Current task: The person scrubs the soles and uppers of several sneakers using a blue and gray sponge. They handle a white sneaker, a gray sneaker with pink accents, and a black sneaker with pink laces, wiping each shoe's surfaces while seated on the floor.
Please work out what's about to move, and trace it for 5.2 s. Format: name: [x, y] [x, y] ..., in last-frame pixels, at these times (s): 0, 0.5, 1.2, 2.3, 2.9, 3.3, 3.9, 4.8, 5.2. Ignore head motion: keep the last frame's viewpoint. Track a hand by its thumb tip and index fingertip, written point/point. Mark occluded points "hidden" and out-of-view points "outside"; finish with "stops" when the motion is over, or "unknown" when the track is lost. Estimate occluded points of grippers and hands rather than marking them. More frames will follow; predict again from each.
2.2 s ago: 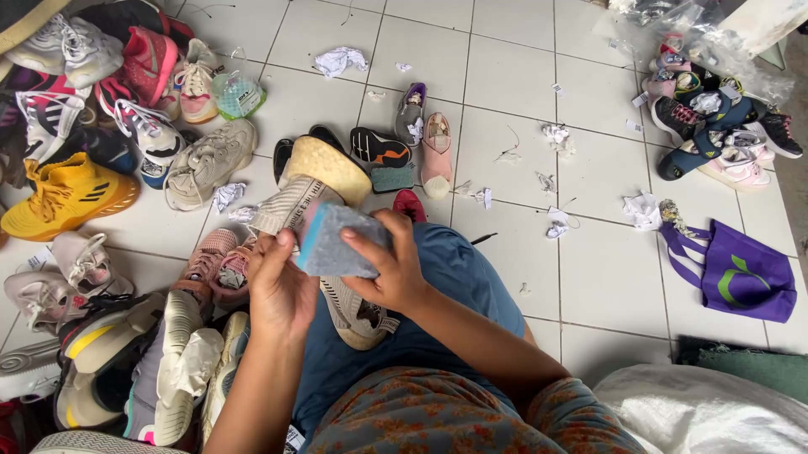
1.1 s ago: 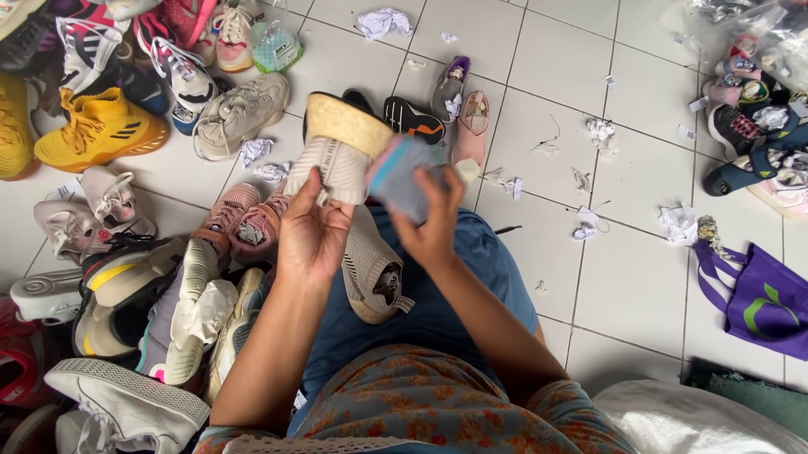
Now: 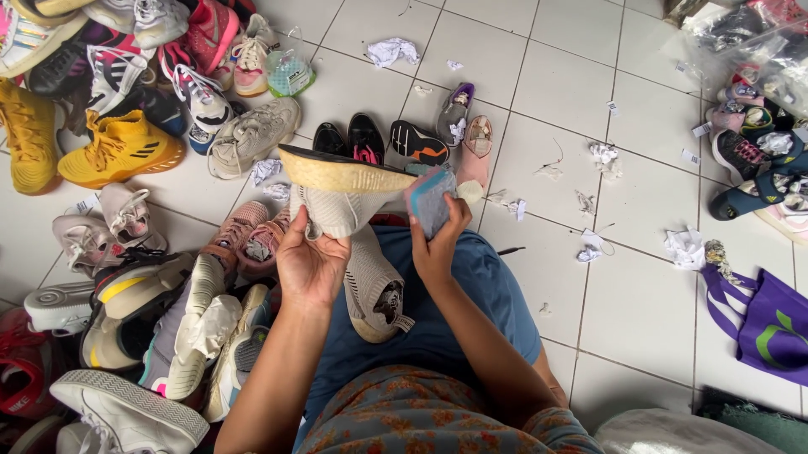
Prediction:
blue, gray and pink sponge: [431, 199] [407, 217] [377, 223] [344, 227] [307, 239] [291, 254] [311, 261] [368, 246] [382, 245]
white knit sneaker with yellowed sole: [341, 189] [340, 189] [347, 188] [346, 181] [323, 192] [309, 200] [311, 207] [382, 195] [396, 195]
left hand: [301, 208]/[315, 194] [304, 204]/[322, 191] [323, 200]/[342, 194] [328, 218]/[318, 198] [287, 227]/[289, 209] [264, 243]/[281, 213] [294, 247]/[292, 223] [354, 231]/[350, 210] [369, 229]/[364, 209]
right hand: [415, 218]/[444, 197] [393, 241]/[423, 212] [377, 251]/[392, 218] [498, 249]/[509, 248] [571, 304]/[566, 303] [684, 300]/[683, 298] [512, 329]/[528, 316] [495, 348]/[507, 319] [513, 355]/[513, 320]

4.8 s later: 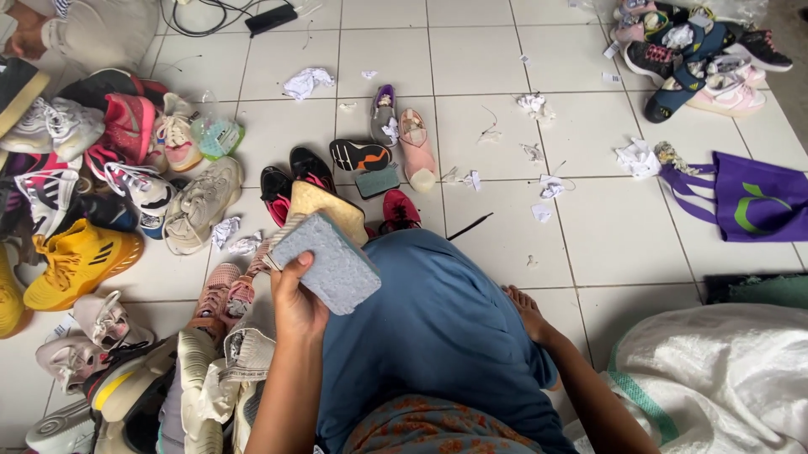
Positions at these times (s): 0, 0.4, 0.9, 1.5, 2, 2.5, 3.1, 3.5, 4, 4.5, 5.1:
blue, gray and pink sponge: [326, 262] [336, 256] [337, 256] [334, 257] [338, 253] [334, 254] [334, 251] [325, 231] [291, 216] [318, 212] [327, 214]
white knit sneaker with yellowed sole: [321, 212] [331, 206] [331, 203] [328, 205] [333, 203] [326, 204] [316, 203] [298, 186] [241, 194] [263, 211] [262, 205]
left hand: [306, 253]/[296, 236] [317, 246]/[307, 229] [320, 247]/[308, 229] [318, 247]/[307, 234] [321, 243]/[312, 229] [318, 242]/[310, 228] [316, 240]/[302, 227] [311, 220]/[290, 208] [207, 229]/[251, 196] [245, 232]/[260, 246] [224, 233]/[233, 215]
right hand: [499, 318]/[502, 287] [515, 317]/[504, 285] [520, 283]/[517, 306] [504, 302]/[501, 285] [514, 316]/[511, 286] [504, 315]/[505, 283] [528, 323]/[516, 300] [404, 249]/[417, 197] [295, 254]/[296, 198] [322, 234]/[323, 200] [326, 237]/[336, 201]

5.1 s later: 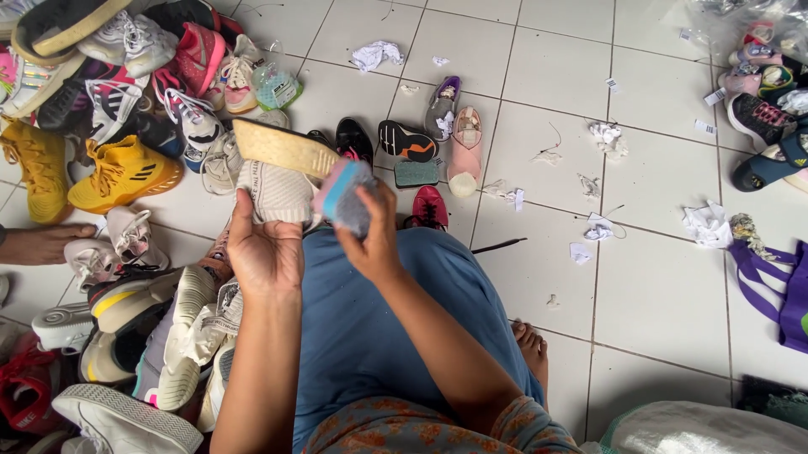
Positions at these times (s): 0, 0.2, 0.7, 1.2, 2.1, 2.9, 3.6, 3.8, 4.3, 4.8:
blue, gray and pink sponge: [346, 197] [354, 197] [330, 204] [369, 180] [366, 183] [387, 181] [358, 187] [320, 215] [342, 198] [359, 199]
white knit sneaker with yellowed sole: [283, 170] [280, 167] [287, 175] [298, 183] [276, 162] [259, 165] [277, 176] [294, 172] [284, 187] [287, 180]
left hand: [237, 188]/[252, 173] [229, 189]/[245, 173] [264, 202]/[275, 195] [276, 202]/[281, 184] [265, 201]/[255, 183] [225, 201]/[222, 172] [258, 202]/[262, 180] [249, 203]/[275, 184] [298, 209]/[300, 196] [364, 237]/[349, 247]
right hand: [340, 220]/[358, 185] [340, 224]/[369, 189] [331, 233]/[340, 198] [362, 205]/[376, 172] [355, 207]/[379, 172] [368, 205]/[399, 179] [352, 212]/[367, 178] [321, 242]/[326, 208] [341, 226]/[346, 188] [363, 227]/[358, 183]

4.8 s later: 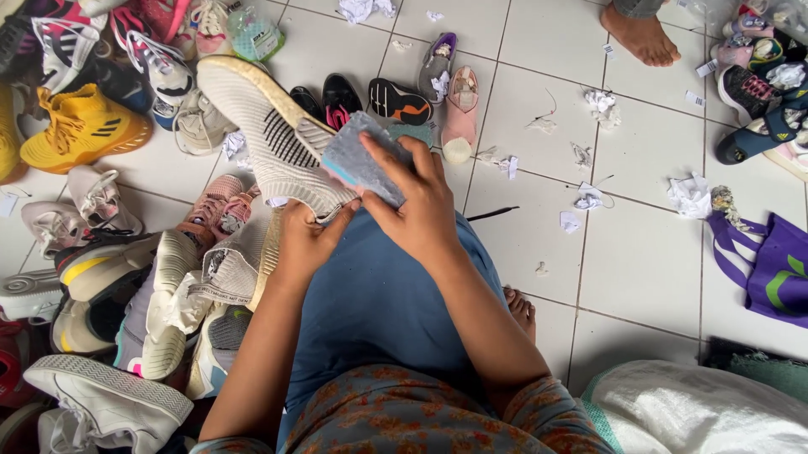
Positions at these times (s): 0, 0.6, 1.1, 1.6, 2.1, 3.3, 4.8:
blue, gray and pink sponge: [366, 159] [374, 146] [339, 176] [377, 158] [369, 184] [391, 175] [326, 176]
white knit sneaker with yellowed sole: [284, 136] [309, 139] [327, 172] [343, 224] [339, 242] [333, 206] [326, 217]
left hand: [368, 200]/[351, 211] [357, 239]/[343, 236] [344, 279]/[317, 272] [321, 309]/[313, 300] [315, 303]/[315, 274] [326, 248]/[326, 208] [316, 231]/[351, 226]
right hand: [368, 190]/[366, 140] [377, 179]/[373, 127] [345, 209]/[338, 161] [380, 188]/[374, 144] [372, 209]/[366, 169] [395, 206]/[385, 162] [343, 209]/[313, 153]

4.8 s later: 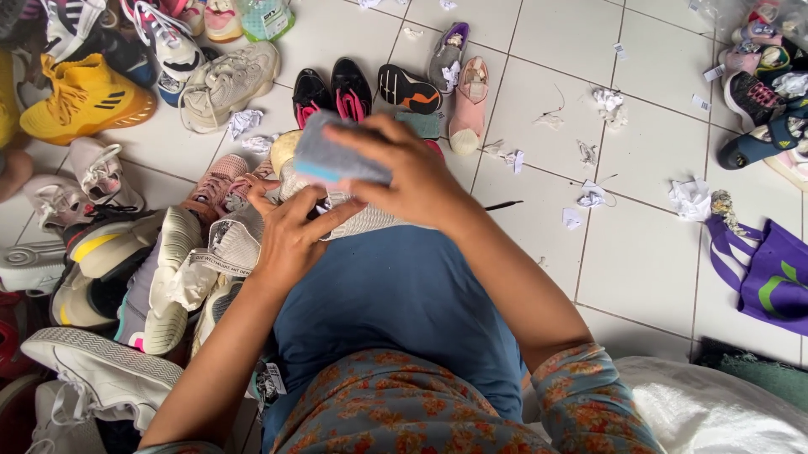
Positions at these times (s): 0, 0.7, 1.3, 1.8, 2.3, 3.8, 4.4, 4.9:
blue, gray and pink sponge: [338, 153] [365, 166] [402, 146] [376, 158] [388, 158] [356, 184] [338, 204] [368, 165]
white knit sneaker with yellowed sole: [335, 195] [329, 173] [344, 160] [350, 152] [350, 147] [317, 121] [306, 114] [291, 111]
left hand: [324, 209]/[360, 205] [317, 208]/[303, 187] [333, 206]/[296, 178] [341, 197]/[292, 173] [347, 181]/[296, 166] [305, 159]/[273, 168] [289, 154]/[262, 169] [292, 151]/[258, 156]
right hand: [354, 187]/[328, 127] [366, 201]/[363, 154] [389, 174]/[410, 131] [367, 188]/[383, 149] [374, 186]/[396, 148] [357, 211]/[359, 173] [342, 229]/[336, 195] [367, 190]/[369, 152]

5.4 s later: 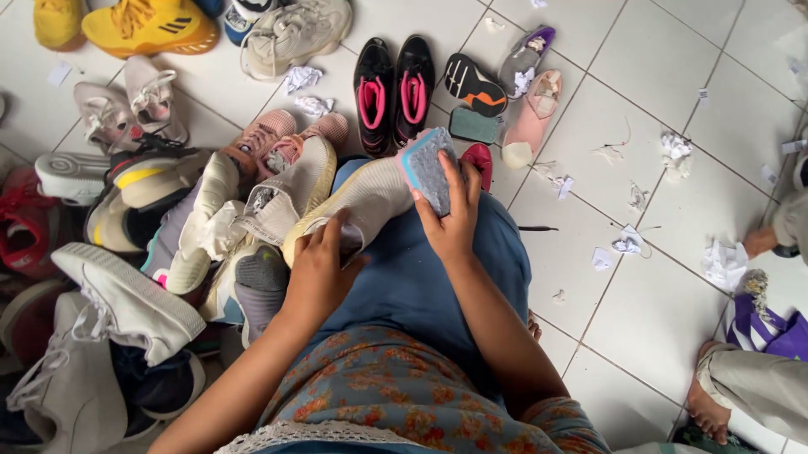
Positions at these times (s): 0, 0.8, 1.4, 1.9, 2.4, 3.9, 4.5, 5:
blue, gray and pink sponge: [428, 170] outside outside [442, 147] [391, 151] [403, 141] [364, 148] [328, 169]
gray sneaker with pink and teal accents: [192, 224] [192, 224] [194, 221] [153, 174] [301, 141] [303, 147] [289, 161] [278, 155]
left hand: [364, 262]/[344, 211] [203, 227]/[130, 215] [195, 234]/[173, 243] [153, 200]/[124, 198] [296, 180]/[282, 177] [263, 173]/[216, 162] [291, 177]/[236, 137] [300, 180]/[248, 123]
right hand: [418, 188]/[442, 155] outside [651, 239]/[613, 154] [466, 169]/[391, 119] [419, 157]/[369, 129] [409, 150]/[414, 94] [365, 183]/[362, 135] [337, 202]/[319, 148]

